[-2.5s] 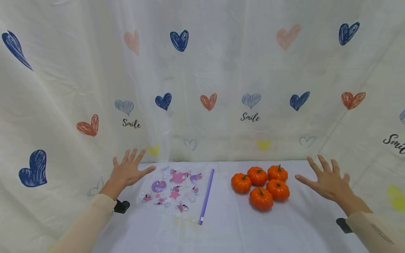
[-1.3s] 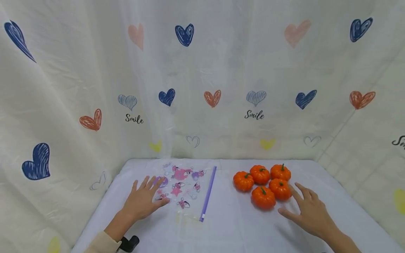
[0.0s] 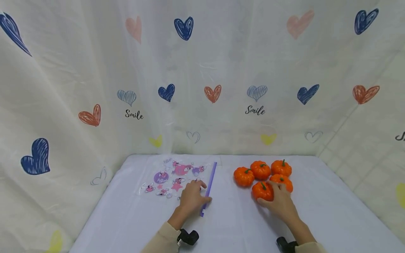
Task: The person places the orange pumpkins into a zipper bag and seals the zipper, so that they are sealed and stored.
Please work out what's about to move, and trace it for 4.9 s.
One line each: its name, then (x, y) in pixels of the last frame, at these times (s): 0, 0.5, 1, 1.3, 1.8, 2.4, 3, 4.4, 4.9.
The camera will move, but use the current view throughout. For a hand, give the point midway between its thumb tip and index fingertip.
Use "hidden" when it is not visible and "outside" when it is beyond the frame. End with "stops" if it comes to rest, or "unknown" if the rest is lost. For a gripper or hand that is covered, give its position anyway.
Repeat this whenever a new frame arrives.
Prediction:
clear cartoon-printed zipper bag with purple zipper: (179, 182) (179, 182) (178, 182) (178, 181) (177, 181) (178, 179) (190, 178) stops
small orange pumpkin: (263, 192) (262, 193) (259, 191) (254, 186) (244, 180) (233, 177) (225, 181) (219, 185) (213, 184)
left hand: (214, 195) (212, 197) (208, 199) (204, 195) (202, 198) (204, 198) (209, 197) (212, 189) (211, 186)
right hand: (269, 192) (267, 194) (264, 191) (258, 186) (248, 180) (237, 176) (229, 181) (224, 185) (218, 183)

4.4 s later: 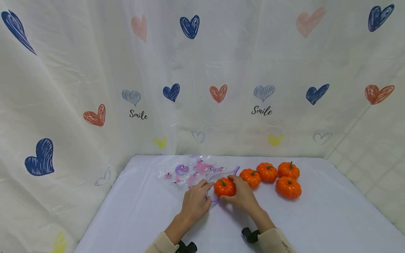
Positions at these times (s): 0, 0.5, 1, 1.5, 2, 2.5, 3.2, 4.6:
small orange pumpkin: (225, 188) (218, 186) (214, 184) (211, 182) stops
right hand: (230, 188) (223, 185) (220, 183) (219, 183) (229, 181) (253, 172) (261, 174) (255, 180)

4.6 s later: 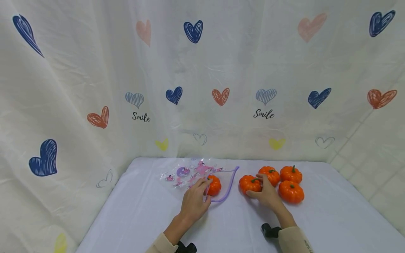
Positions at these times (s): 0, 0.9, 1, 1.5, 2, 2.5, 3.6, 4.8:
small orange pumpkin: (251, 185) (248, 176) (246, 176) (235, 180) (230, 185) (227, 190) (222, 193) (215, 187)
right hand: (257, 184) (253, 175) (252, 175) (241, 179) (236, 184) (233, 189) (228, 193) (219, 188)

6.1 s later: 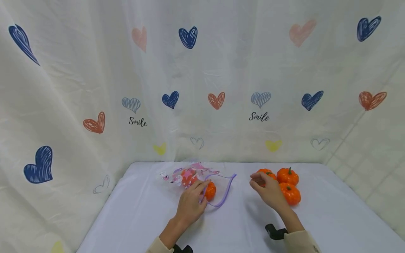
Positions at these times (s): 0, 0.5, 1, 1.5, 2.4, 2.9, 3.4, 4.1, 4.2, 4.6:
small orange pumpkin: (289, 194) (289, 194) (289, 194) (287, 193) (263, 181) (240, 188) (226, 191) (223, 190) stops
right hand: (256, 180) (290, 183) (297, 192) (296, 191) (268, 181) (245, 187) (230, 190) stops

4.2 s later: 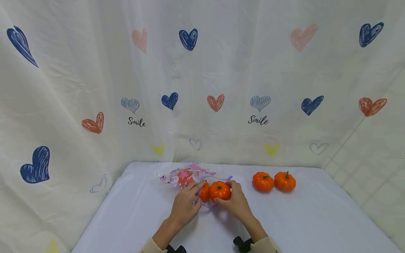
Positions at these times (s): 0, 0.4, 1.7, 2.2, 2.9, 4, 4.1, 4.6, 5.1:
small orange pumpkin: (220, 193) (219, 192) (214, 193) (213, 192) (210, 189) stops
right hand: (225, 192) (225, 192) (223, 195) (225, 196) (225, 192) (269, 178) (270, 179) (269, 181) (267, 185)

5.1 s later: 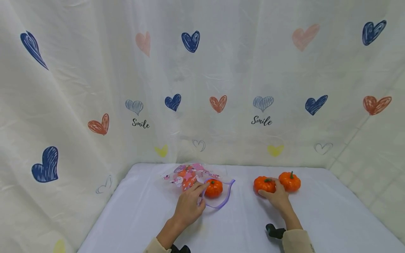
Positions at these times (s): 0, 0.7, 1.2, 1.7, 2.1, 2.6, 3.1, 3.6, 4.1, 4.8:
small orange pumpkin: (265, 186) (264, 187) (261, 184) (253, 181) (241, 186) (228, 198) (221, 202) (220, 196) (218, 196) (216, 194)
right hand: (271, 185) (271, 187) (267, 184) (259, 181) (247, 186) (234, 197) (227, 200) (226, 195) (225, 195) (227, 200)

